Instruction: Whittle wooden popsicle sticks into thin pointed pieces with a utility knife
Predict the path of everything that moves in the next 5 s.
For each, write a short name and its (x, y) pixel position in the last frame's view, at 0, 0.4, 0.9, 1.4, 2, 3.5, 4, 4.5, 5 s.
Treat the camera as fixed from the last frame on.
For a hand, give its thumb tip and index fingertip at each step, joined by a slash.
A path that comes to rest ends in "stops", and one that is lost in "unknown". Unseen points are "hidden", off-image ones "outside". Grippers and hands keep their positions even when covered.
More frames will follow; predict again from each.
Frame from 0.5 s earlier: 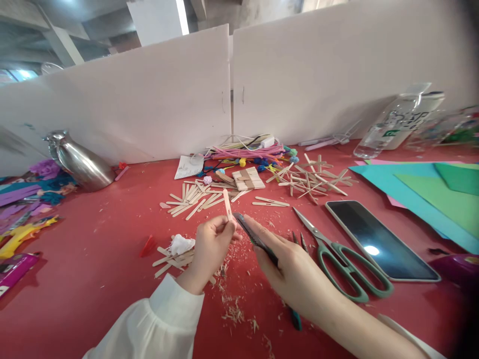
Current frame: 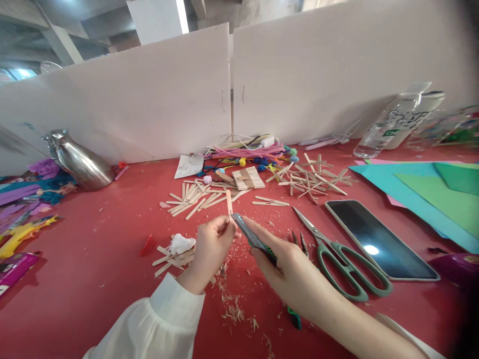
right hand: (260, 250)/(240, 217) (261, 249)/(244, 217) (257, 250)/(243, 219) (266, 250)/(243, 220) (271, 250)/(245, 222) (266, 254)/(245, 223) (256, 252)/(245, 222) stops

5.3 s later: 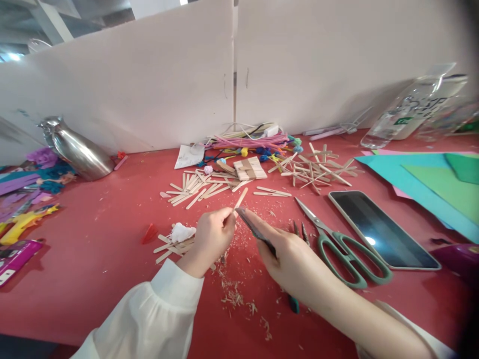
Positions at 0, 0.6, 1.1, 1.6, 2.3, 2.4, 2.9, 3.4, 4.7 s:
green and black utility knife: (264, 240) (261, 236) (271, 232) (270, 230) (269, 233) (272, 226) (283, 217) (275, 223) (273, 224)
wooden popsicle stick: (237, 205) (239, 209) (232, 202) (236, 201) (234, 200) (234, 202) (256, 218) (254, 228) (253, 236)
left hand: (237, 212)/(231, 229) (235, 218)/(228, 230) (234, 209)/(233, 225) (236, 211)/(237, 225) (236, 209)/(238, 223) (237, 209)/(240, 221) (259, 228)/(258, 236) (258, 227)/(255, 238) (255, 230)/(249, 244)
right hand: (265, 241)/(245, 213) (278, 253)/(243, 220) (269, 233)/(247, 207) (263, 235)/(245, 208) (257, 237)/(245, 207) (260, 231)/(253, 200) (263, 213)/(267, 213) (258, 220)/(262, 220) (253, 225)/(261, 223)

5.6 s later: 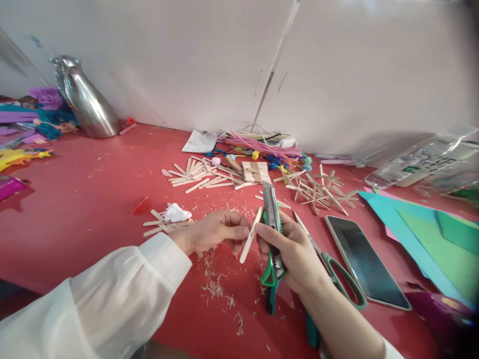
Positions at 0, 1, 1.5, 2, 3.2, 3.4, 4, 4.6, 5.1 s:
green and black utility knife: (273, 227) (270, 228) (269, 230) (271, 228) (274, 226) (273, 225) (274, 225) (271, 230) (266, 235)
wooden popsicle stick: (251, 235) (249, 238) (247, 241) (249, 234) (252, 227) (251, 230) (242, 203) stops
left hand: (253, 232)/(246, 242) (256, 238)/(247, 244) (250, 242)/(242, 242) (246, 235)/(244, 239) (253, 236)/(245, 239) (253, 233)/(241, 246) (245, 213)/(240, 228) (239, 211)/(234, 226) (242, 212)/(239, 227)
right hand: (255, 224)/(261, 226) (252, 227)/(257, 224) (250, 231)/(257, 230) (252, 225)/(260, 227) (256, 223)/(260, 223) (255, 223)/(262, 226) (261, 223)/(264, 228) (260, 230)/(266, 241) (255, 230)/(261, 244)

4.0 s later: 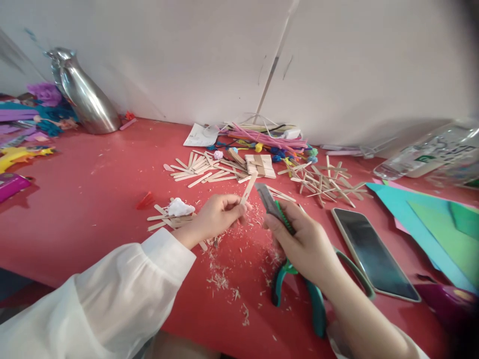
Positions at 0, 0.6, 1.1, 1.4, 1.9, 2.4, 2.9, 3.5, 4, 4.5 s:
green and black utility knife: (279, 217) (276, 223) (271, 228) (273, 226) (273, 225) (269, 229) (271, 228) (267, 228) (270, 228) (271, 226)
left hand: (249, 206)/(244, 221) (243, 204)/(238, 219) (245, 205)/(243, 220) (240, 201)/(239, 216) (243, 204)/(239, 219) (244, 204)/(241, 218) (243, 202)/(238, 216) (245, 204)/(238, 218) (244, 207)/(235, 221) (240, 204)/(237, 219)
right hand: (266, 216)/(268, 221) (264, 223)/(270, 234) (259, 223)/(266, 237) (261, 222)/(264, 233) (262, 223)/(266, 235) (256, 223)/(262, 236) (260, 226)/(259, 228) (262, 227)/(262, 224) (257, 224)/(265, 234) (260, 224)/(266, 233)

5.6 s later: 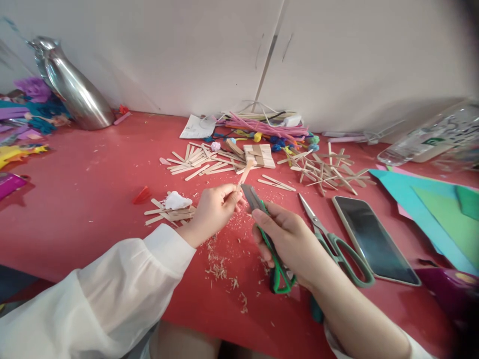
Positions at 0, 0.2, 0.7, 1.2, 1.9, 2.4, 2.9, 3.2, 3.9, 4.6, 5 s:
green and black utility knife: (266, 229) (268, 219) (265, 222) (265, 233) (266, 218) (269, 216) (269, 217) (269, 217) (268, 217) (266, 217) (262, 214)
left hand: (241, 193)/(241, 206) (241, 193)/(244, 204) (244, 192)/(241, 209) (241, 194)/(237, 209) (241, 191)/(242, 204) (247, 196)/(244, 210) (242, 193)/(241, 207) (243, 192)/(239, 207) (242, 192)/(239, 207) (240, 194)/(230, 211) (236, 198)/(230, 212)
right hand: (253, 210)/(258, 224) (253, 213)/(261, 227) (252, 216)/(257, 227) (249, 214)/(254, 224) (254, 214)/(258, 226) (259, 213)/(264, 224) (258, 216)/(262, 227) (256, 215)/(262, 228) (257, 215)/(260, 227) (257, 217)/(259, 222) (261, 221)/(262, 223)

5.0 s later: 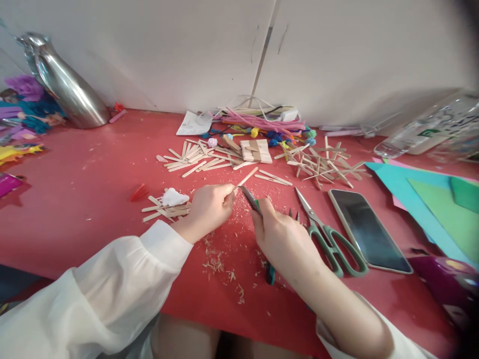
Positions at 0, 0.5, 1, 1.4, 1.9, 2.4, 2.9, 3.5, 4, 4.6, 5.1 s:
green and black utility knife: (257, 208) (260, 202) (263, 211) (259, 211) (248, 205) (281, 194) (280, 198) (276, 202) (279, 201) (264, 213) (263, 215)
wooden popsicle stick: (242, 183) (234, 182) (238, 179) (240, 183) (237, 188) (250, 194) (253, 203) (253, 209) (255, 204) (237, 180) (238, 179)
left hand: (232, 193)/(226, 207) (233, 191)/(230, 207) (235, 190)/(232, 204) (230, 193)/(226, 205) (229, 197)/(224, 208) (251, 206)/(255, 204) (251, 213)/(245, 221) (258, 216)/(250, 222) (255, 214)/(251, 222) (238, 190)/(236, 200) (237, 190)/(236, 200)
right hand: (256, 215)/(258, 217) (264, 212)/(262, 210) (250, 209)/(256, 220) (251, 213)/(254, 217) (269, 222)/(257, 213) (264, 187)/(267, 198) (262, 187)/(269, 205) (261, 192)/(255, 189) (260, 190)/(266, 201) (255, 214)/(258, 221) (254, 214)/(256, 220)

